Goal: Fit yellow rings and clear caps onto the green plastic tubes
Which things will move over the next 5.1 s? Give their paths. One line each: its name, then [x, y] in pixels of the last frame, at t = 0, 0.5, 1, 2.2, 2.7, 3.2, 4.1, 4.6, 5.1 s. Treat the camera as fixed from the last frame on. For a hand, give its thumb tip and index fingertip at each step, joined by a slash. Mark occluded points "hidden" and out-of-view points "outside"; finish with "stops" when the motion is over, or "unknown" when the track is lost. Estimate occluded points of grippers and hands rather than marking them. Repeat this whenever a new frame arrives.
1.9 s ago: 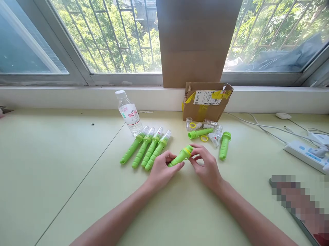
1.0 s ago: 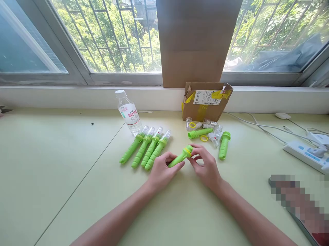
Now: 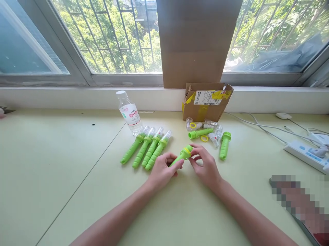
white insert with red dot: [213, 139] [213, 139] [213, 139] [213, 139] [213, 139] [213, 139] [213, 139] [212, 137] [210, 149]
right hand: [190, 158]/[190, 156] [191, 157]/[191, 156] [191, 156]/[190, 156] [191, 157]/[190, 155] [192, 157]/[190, 156] [191, 156]/[190, 156] [194, 153]/[191, 153] [199, 150]/[201, 144] [187, 160]/[183, 158]

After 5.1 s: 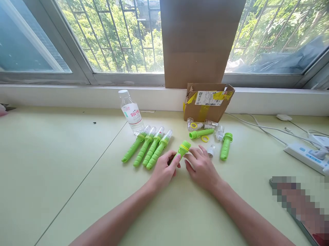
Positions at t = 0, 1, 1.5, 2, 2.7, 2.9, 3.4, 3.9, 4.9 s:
green plastic tube: [181, 152] [180, 152] [178, 151] [185, 158] [186, 159] [185, 159] [175, 152] stops
yellow ring: [184, 148] [184, 147] [182, 145] [192, 154] [192, 157] [191, 157] [176, 146] stops
white insert with red dot: [211, 150] [192, 151] [199, 147] [205, 149] [203, 153] [203, 153] [180, 133] [178, 134] [178, 135]
left hand: [182, 156]/[181, 162] [181, 155]/[180, 161] [180, 155]/[178, 155] [184, 164]/[183, 158] [182, 163]/[184, 157] [181, 162]/[184, 156] [180, 156]/[175, 156] stops
right hand: [188, 160]/[183, 158] [191, 157]/[187, 155] [207, 148]/[203, 143] [215, 147]/[209, 148] [208, 149]/[204, 152] [207, 148]/[207, 145] [209, 144]/[209, 139] [210, 139]/[211, 138] [217, 139]/[211, 135]

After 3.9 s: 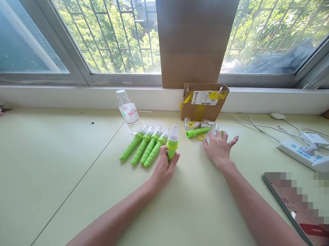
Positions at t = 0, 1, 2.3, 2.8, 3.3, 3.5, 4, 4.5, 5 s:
green plastic tube: [172, 151] [171, 152] [184, 159] stops
yellow ring: [172, 146] [172, 147] [190, 157] stops
white insert with red dot: [174, 133] [175, 134] [199, 152] stops
clear plastic cap: [215, 130] [214, 130] [205, 150] [200, 155] stops
left hand: [177, 155]/[172, 154] [176, 155]/[172, 155] [183, 165]/[183, 158] [178, 160]/[180, 156] [180, 161]/[181, 154] [180, 160]/[183, 152] [181, 161]/[180, 155] [177, 160]/[180, 157] [178, 160]/[182, 153]
right hand: [206, 138]/[208, 137] [213, 138]/[208, 134] [200, 145]/[203, 147] [198, 148]/[199, 153] [194, 152]/[199, 143] [196, 150]/[200, 144] [194, 152]/[200, 147] [194, 151]/[199, 148] [198, 148]/[200, 147]

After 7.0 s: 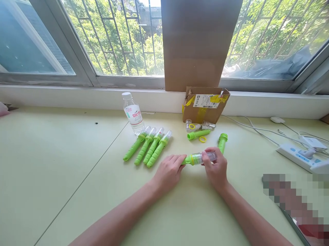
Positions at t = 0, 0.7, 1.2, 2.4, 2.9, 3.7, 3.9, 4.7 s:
left hand: [184, 164]/[188, 159] [183, 164]/[185, 158] [184, 165]/[183, 163] [182, 165]/[181, 162] [182, 165]/[181, 162] [188, 170]/[182, 171] [188, 166]/[180, 174] [186, 166]/[175, 167]
right hand: [202, 153]/[204, 154] [204, 150]/[205, 154] [204, 150]/[206, 154] [207, 149]/[207, 153] [207, 148]/[207, 153] [210, 152]/[208, 155] [210, 153]/[208, 156] [208, 150]/[207, 157]

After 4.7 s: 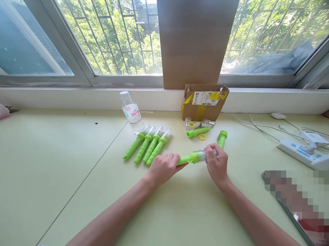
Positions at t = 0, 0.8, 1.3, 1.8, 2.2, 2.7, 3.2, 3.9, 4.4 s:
green plastic tube: [186, 160] [183, 162] [181, 160] [178, 164] [180, 162] [178, 165] stops
yellow ring: [194, 158] [189, 160] [187, 158] [184, 164] [186, 162] [185, 165] stops
white insert with red dot: [203, 156] [199, 158] [198, 157] [193, 164] [196, 161] [195, 165] stops
clear plastic cap: [207, 154] [202, 158] [200, 157] [196, 164] [198, 161] [197, 165] stops
left hand: [186, 164]/[174, 164] [174, 164]/[172, 167] [170, 159]/[169, 161] [170, 167]/[168, 169] [168, 163]/[170, 165] [172, 169]/[170, 172] [172, 166]/[171, 169] [172, 170]/[169, 172] [174, 169]/[171, 172]
right hand: [207, 147]/[206, 154] [205, 149]/[203, 157] [201, 149]/[198, 155] [197, 157]/[195, 163] [198, 150]/[205, 163] [199, 159]/[202, 170] [199, 154]/[202, 166] [200, 158]/[200, 169] [200, 157]/[201, 168]

